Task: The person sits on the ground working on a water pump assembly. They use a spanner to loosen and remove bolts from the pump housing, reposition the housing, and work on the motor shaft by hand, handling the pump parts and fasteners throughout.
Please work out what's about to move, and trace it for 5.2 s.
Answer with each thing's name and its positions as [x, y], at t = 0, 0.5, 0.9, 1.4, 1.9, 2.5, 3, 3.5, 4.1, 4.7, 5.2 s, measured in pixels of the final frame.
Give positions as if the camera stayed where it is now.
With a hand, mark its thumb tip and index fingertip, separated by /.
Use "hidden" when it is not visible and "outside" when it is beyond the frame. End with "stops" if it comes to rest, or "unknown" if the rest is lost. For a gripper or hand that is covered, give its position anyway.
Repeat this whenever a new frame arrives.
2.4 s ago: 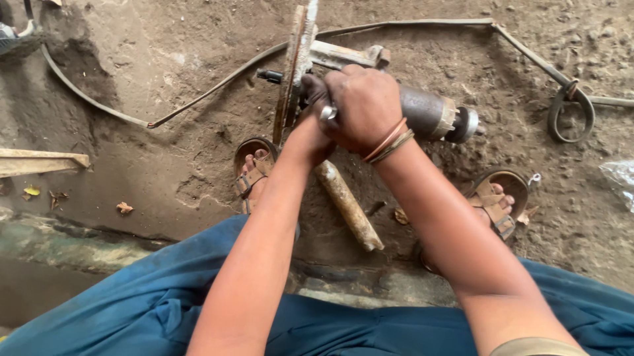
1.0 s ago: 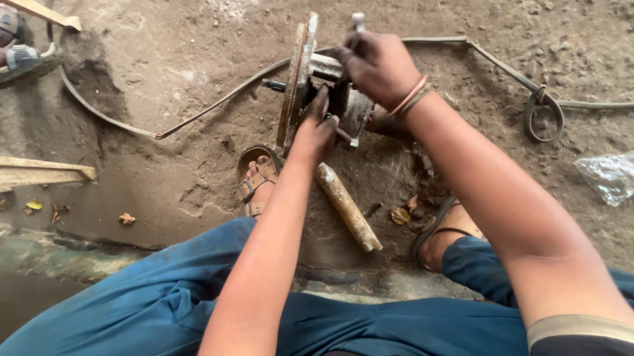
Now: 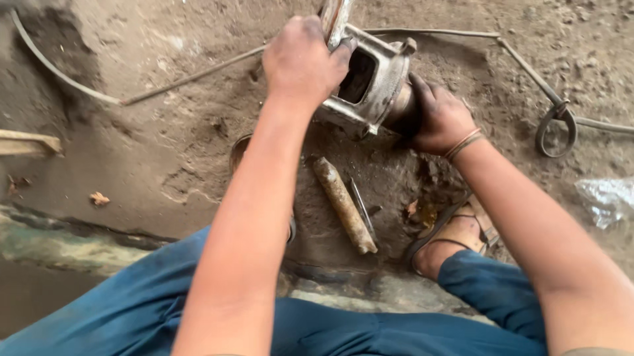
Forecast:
water pump assembly with flange and rotor shaft: [376, 84] [370, 95] [371, 109] [375, 108] [371, 110] [375, 108] [375, 100] [365, 103] [357, 90] stops
left hand: [352, 51]/[314, 41] [336, 75]/[308, 63] [330, 95]/[306, 79] [334, 91]/[309, 63] [330, 92]/[308, 64] [322, 90]/[305, 71] [324, 84]/[310, 68] [314, 75]/[299, 67] [300, 75]/[287, 67] [298, 79]/[287, 64] [304, 75]/[285, 58]
right hand: [396, 146]/[414, 73] [394, 151]/[412, 89] [399, 163]/[409, 114] [394, 146]/[412, 109] [385, 157]/[415, 124] [409, 132]/[421, 115] [410, 79]/[422, 94] [360, 175]/[401, 143] [374, 137]/[415, 84] [381, 132]/[394, 84] [375, 134]/[389, 85]

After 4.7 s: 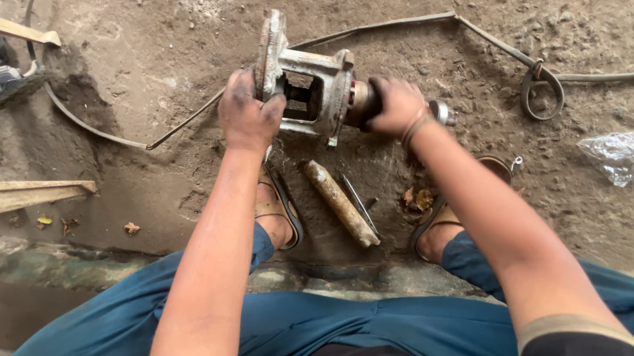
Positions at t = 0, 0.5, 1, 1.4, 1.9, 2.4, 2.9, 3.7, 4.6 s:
water pump assembly with flange and rotor shaft: [333, 95] [335, 95] [333, 95] [333, 95] [333, 96] [333, 97] [335, 98] [338, 99] [366, 89]
left hand: [273, 94]/[261, 82] [277, 90]/[259, 78] [272, 92]/[264, 87] [272, 92]/[266, 85] [272, 92]/[269, 86] [273, 96]/[265, 85] [275, 98]/[271, 86] [277, 92]/[274, 91] [308, 99]/[299, 85]
right hand: [368, 127]/[373, 79] [360, 130]/[364, 82] [373, 121]/[359, 86] [402, 93]/[388, 70] [410, 68]/[392, 65] [427, 74]/[398, 36] [434, 77]/[402, 57] [467, 82]/[418, 76] [394, 122]/[395, 78]

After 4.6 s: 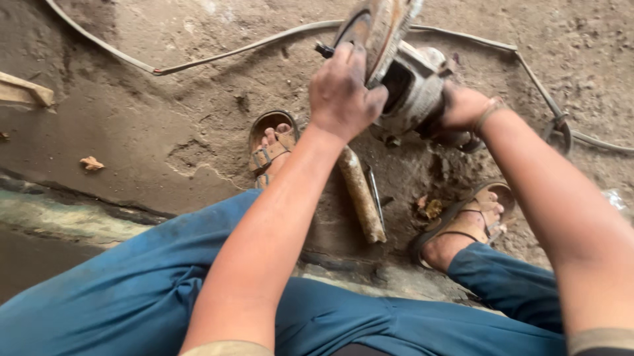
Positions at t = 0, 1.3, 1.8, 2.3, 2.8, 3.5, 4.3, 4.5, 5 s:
water pump assembly with flange and rotor shaft: [416, 91] [412, 87] [405, 74] [384, 117] [389, 116] [384, 107] [397, 121] [407, 116] [410, 105]
left hand: [368, 81]/[359, 64] [308, 127]/[297, 100] [326, 114]/[317, 97] [329, 147]/[316, 137] [377, 98]/[354, 85] [324, 124]/[314, 103] [396, 89]/[380, 78] [405, 80]/[387, 66] [383, 76]/[373, 63]
right hand: [424, 131]/[433, 91] [387, 129]/[404, 123] [383, 116]/[392, 107] [389, 128]/[387, 129] [414, 101]/[418, 107] [393, 115]/[432, 90] [415, 77]/[413, 74] [413, 68]/[411, 81] [436, 60]/[432, 78]

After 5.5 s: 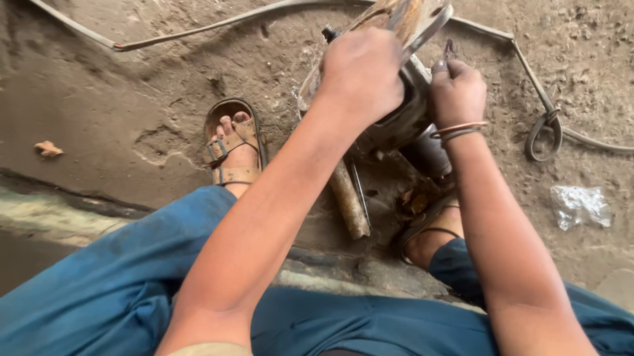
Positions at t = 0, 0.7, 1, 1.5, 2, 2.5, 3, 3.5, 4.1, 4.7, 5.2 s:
water pump assembly with flange and rotor shaft: [404, 99] [433, 72] [432, 88] [416, 79] [408, 81] [414, 82] [417, 70] [409, 74] stops
left hand: [385, 71]/[383, 69] [413, 67]/[395, 74] [408, 71]/[390, 80] [405, 107]/[387, 74] [396, 109]/[392, 78] [383, 167]/[369, 157] [406, 101]/[403, 98] [383, 83]/[376, 75] [368, 66]/[359, 56] [382, 58]/[391, 66] [378, 67]/[363, 52]
right hand: [440, 63]/[439, 70] [436, 18]/[440, 20] [439, 27]/[442, 31] [425, 27]/[428, 32] [428, 29]/[429, 36] [435, 24]/[438, 39] [436, 26]/[438, 30] [425, 26]/[430, 30] [420, 29]/[427, 28] [421, 36]/[423, 31] [419, 35]/[419, 29]

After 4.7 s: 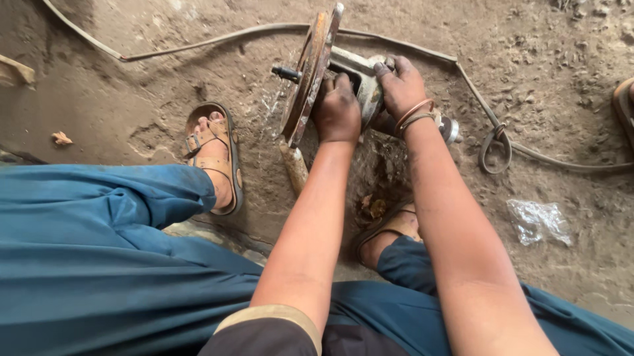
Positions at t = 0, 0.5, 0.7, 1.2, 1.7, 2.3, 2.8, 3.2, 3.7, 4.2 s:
water pump assembly with flange and rotor shaft: [365, 93] [366, 94] [362, 92] [358, 95] [360, 96] [354, 94] [353, 94] [352, 96] [361, 97] [374, 103]
left hand: [344, 78]/[353, 85] [344, 86]/[333, 73] [345, 83]/[324, 67] [343, 72]/[331, 53] [332, 73]/[316, 65] [323, 64]/[308, 55] [327, 73]/[311, 65] [330, 69]/[308, 62] [339, 72]/[325, 70] [357, 83]/[340, 68]
right hand: [373, 59]/[378, 56] [370, 58]/[374, 54] [370, 55]/[371, 53] [366, 53]/[368, 48] [365, 55]/[370, 46] [362, 52]/[370, 39] [363, 54]/[364, 44] [362, 54]/[362, 44] [369, 64]/[372, 55] [382, 79]/[395, 61]

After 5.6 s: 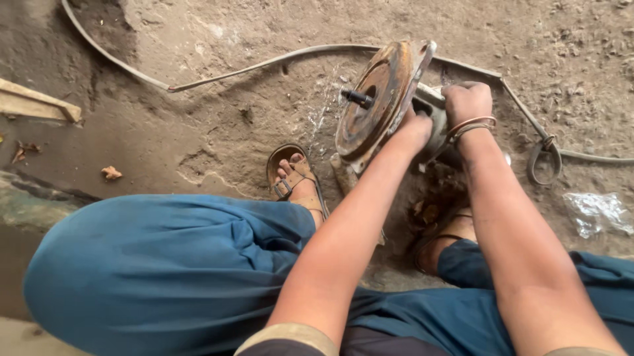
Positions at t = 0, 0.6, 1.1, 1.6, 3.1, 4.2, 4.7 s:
left hand: [424, 113]/[405, 92] [422, 92]/[403, 82] [413, 121]/[402, 117] [408, 135]/[401, 115] [377, 127]/[372, 125] [420, 122]/[405, 111] [418, 117]/[405, 117]
right hand: [442, 82]/[444, 85] [436, 59]/[444, 67] [453, 94]/[457, 85] [452, 83]/[453, 79] [460, 82]/[456, 91] unknown

